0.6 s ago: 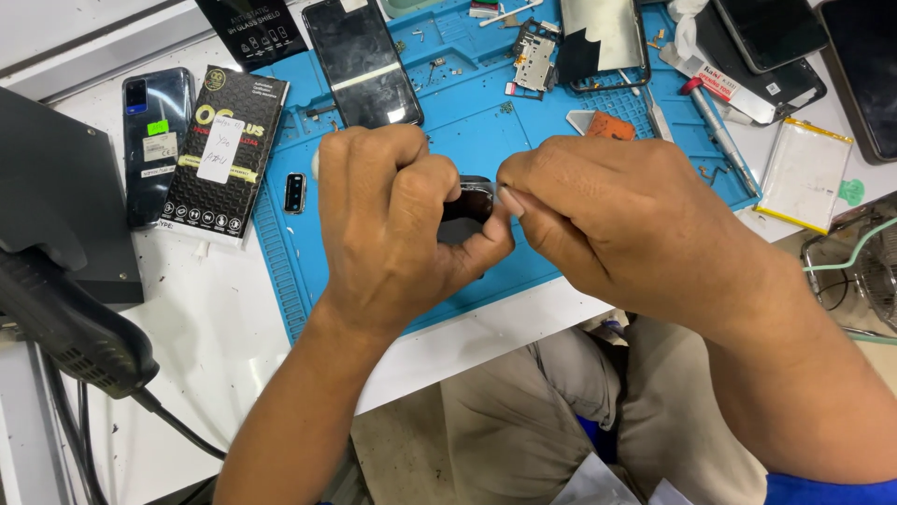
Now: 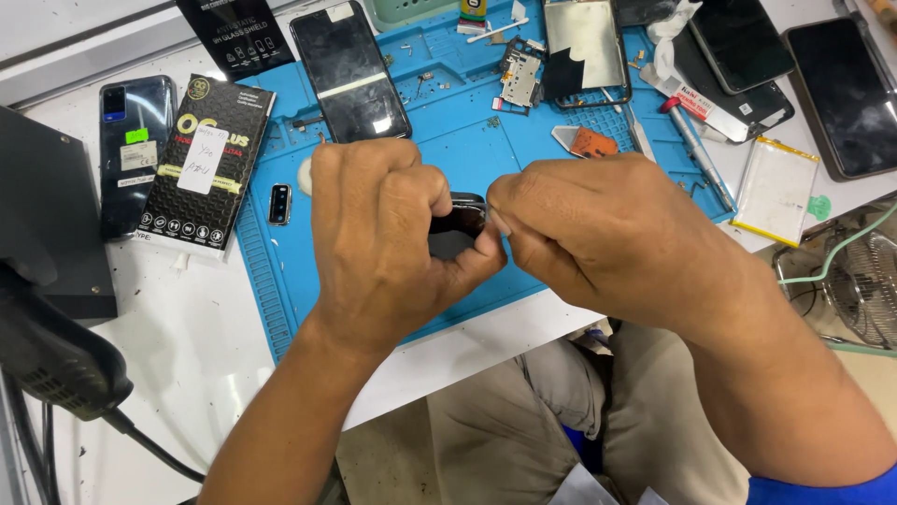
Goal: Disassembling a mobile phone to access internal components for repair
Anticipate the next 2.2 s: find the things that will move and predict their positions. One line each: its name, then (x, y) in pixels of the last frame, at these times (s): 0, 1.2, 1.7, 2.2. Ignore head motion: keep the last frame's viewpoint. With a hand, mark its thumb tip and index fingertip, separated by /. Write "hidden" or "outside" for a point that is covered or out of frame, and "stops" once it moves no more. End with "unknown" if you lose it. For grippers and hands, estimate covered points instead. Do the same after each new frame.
dark phone with rounded metal edge: (457, 222) (461, 230) (346, 233) (498, 231)
left hand: (482, 210)/(435, 202) (456, 212)/(409, 195) (349, 240)/(347, 255) (509, 177)/(441, 229)
right hand: (517, 210)/(513, 231) (514, 250)/(515, 254) (498, 264)/(498, 257) (531, 279)/(496, 243)

